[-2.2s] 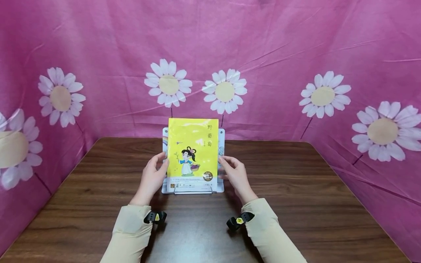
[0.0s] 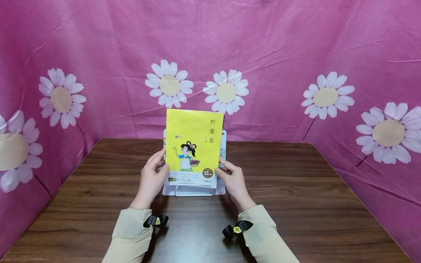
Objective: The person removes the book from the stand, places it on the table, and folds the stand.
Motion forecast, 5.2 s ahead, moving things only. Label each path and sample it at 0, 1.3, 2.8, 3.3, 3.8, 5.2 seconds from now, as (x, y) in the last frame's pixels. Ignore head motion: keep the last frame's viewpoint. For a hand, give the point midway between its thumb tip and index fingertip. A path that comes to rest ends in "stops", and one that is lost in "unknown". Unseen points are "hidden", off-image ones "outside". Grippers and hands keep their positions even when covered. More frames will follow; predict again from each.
yellow book: (193, 148) (203, 144) (220, 152) (238, 154) (255, 156) (276, 164)
left hand: (168, 157) (177, 154) (196, 161) (215, 162) (233, 165) (261, 183)
right hand: (221, 165) (234, 156) (253, 157) (272, 159) (289, 160) (311, 167)

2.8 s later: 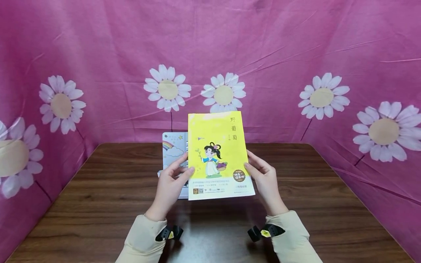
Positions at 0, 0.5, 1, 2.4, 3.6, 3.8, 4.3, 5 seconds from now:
yellow book: (218, 153) (236, 155) (253, 157) (273, 165) (275, 171) (274, 172) stops
left hand: (194, 162) (213, 163) (231, 166) (259, 183) (262, 188) (262, 189) stops
right hand: (250, 158) (269, 159) (286, 160) (308, 167) (308, 174) (306, 175) stops

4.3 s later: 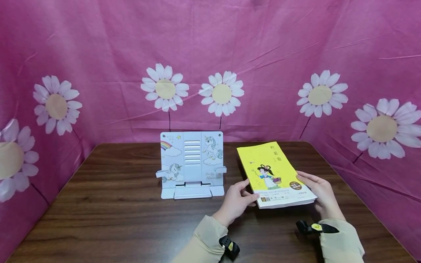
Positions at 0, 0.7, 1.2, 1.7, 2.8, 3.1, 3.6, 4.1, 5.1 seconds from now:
yellow book: (271, 172) (271, 173) (270, 174) (270, 176) (270, 178) stops
left hand: (260, 189) (258, 188) (257, 190) (257, 192) (259, 194) (258, 195) (258, 197) (254, 198) (253, 196)
right hand: (303, 173) (302, 173) (302, 173) (301, 175) (297, 181) (299, 182) (299, 185) (299, 185) (302, 182)

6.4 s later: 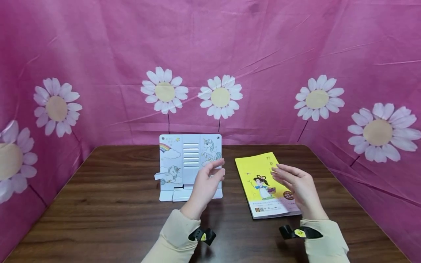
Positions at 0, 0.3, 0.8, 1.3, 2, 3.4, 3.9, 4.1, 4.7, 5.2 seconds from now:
left hand: (229, 166) (217, 164) (198, 164) (179, 161) (154, 158) (155, 162) (155, 161) (155, 161) (158, 162) (161, 162)
right hand: (283, 168) (265, 169) (249, 163) (239, 165) (233, 169) (228, 173) stops

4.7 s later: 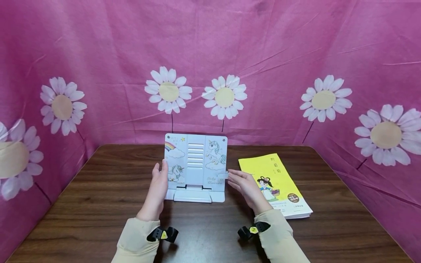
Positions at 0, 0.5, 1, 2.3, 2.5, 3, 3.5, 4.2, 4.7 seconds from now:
right hand: (233, 173) (232, 174) (233, 174) (225, 185) (224, 186) (223, 188) (224, 183) (221, 189) (216, 193)

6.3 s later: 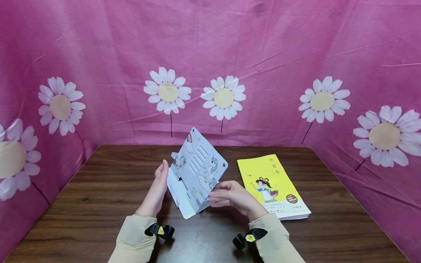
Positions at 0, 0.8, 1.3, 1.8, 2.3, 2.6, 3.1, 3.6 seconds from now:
right hand: (212, 194) (205, 200) (203, 200) (201, 202) (197, 205) (196, 204) (198, 203) (209, 191)

